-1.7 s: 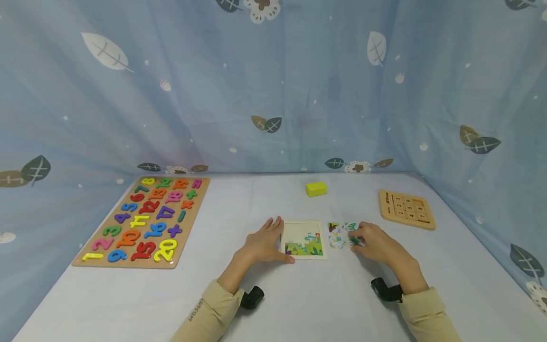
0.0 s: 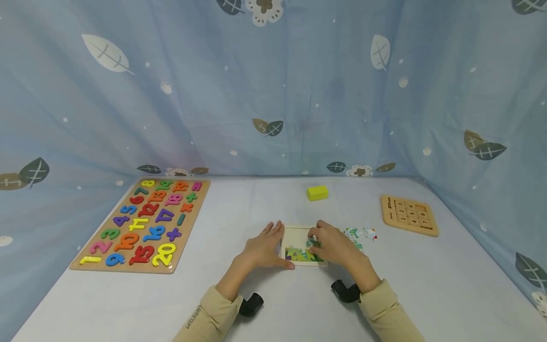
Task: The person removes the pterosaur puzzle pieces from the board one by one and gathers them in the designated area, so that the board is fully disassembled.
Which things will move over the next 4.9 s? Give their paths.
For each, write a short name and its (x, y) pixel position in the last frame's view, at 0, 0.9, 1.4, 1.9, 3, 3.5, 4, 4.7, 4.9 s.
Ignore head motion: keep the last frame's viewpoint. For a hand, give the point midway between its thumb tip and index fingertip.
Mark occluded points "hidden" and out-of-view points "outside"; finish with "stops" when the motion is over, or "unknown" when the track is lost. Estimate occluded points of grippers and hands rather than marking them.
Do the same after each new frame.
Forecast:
light blue jigsaw piece with red spot: (313, 242) (312, 242) (314, 242) (335, 236) (370, 242) (372, 247) (371, 248) (372, 249) (376, 251)
right hand: (308, 248) (308, 247) (310, 246) (328, 240) (364, 250) (371, 254) (371, 255) (369, 250) (364, 246)

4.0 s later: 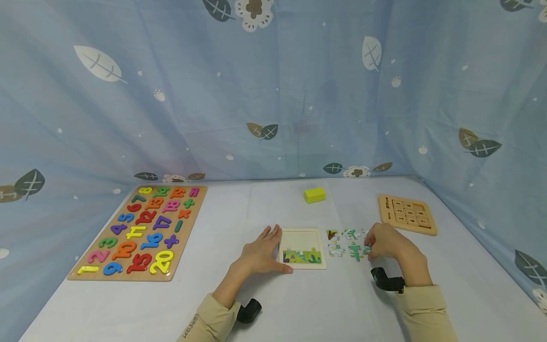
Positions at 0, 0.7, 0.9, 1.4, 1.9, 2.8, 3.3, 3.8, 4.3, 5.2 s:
green jigsaw piece with purple corner: (289, 256) (289, 256) (289, 256) (289, 256) (289, 256) (288, 255) (289, 252) (306, 246) (321, 248) (338, 263)
right hand: (368, 256) (366, 251) (361, 247) (322, 248) (289, 261) (290, 261) (289, 258) (305, 249) (321, 253) (337, 271)

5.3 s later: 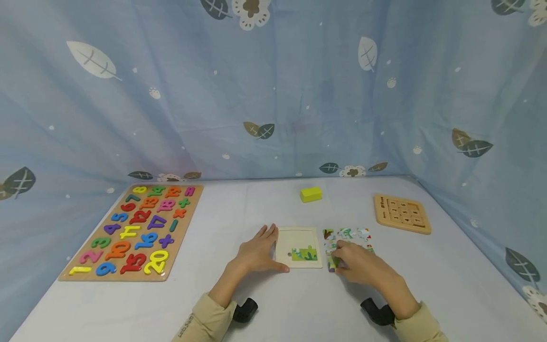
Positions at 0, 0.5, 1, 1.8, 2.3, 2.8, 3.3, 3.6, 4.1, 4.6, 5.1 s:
green and light blue jigsaw piece: (297, 256) (297, 256) (297, 256) (296, 254) (296, 255) (295, 254) (297, 250) (300, 248) (320, 248) (335, 254) (346, 261)
right hand: (334, 271) (335, 271) (316, 257) (296, 260) (298, 262) (297, 260) (298, 255) (301, 254) (320, 257) (335, 265) (347, 271)

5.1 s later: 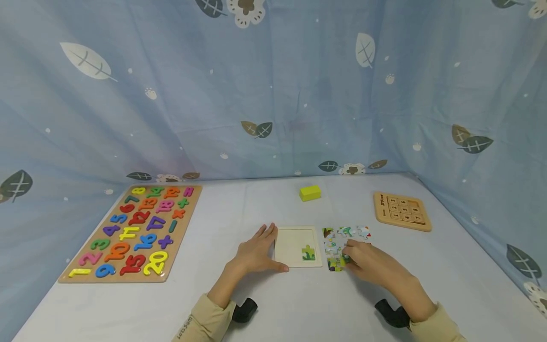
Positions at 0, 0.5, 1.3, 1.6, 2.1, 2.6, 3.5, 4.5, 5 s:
green corner jigsaw piece with dark leaves: (309, 254) (309, 254) (309, 254) (309, 254) (309, 254) (309, 254) (308, 250) (312, 245) (336, 248)
right hand: (347, 269) (353, 275) (351, 275) (351, 277) (335, 263) (308, 256) (303, 260) (309, 255) (334, 258)

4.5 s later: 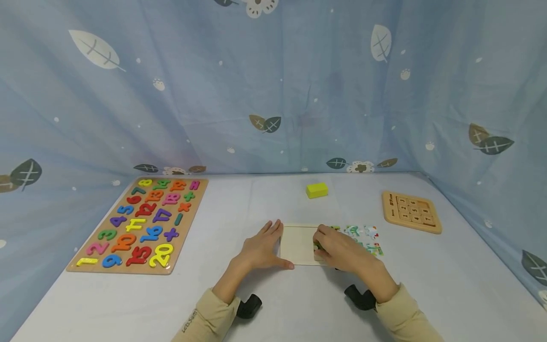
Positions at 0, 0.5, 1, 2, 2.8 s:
green corner jigsaw piece with dark leaves: (319, 244) (343, 247) (366, 255) (381, 266) hidden
right hand: (316, 254) (341, 258) (363, 264) (376, 274) unknown

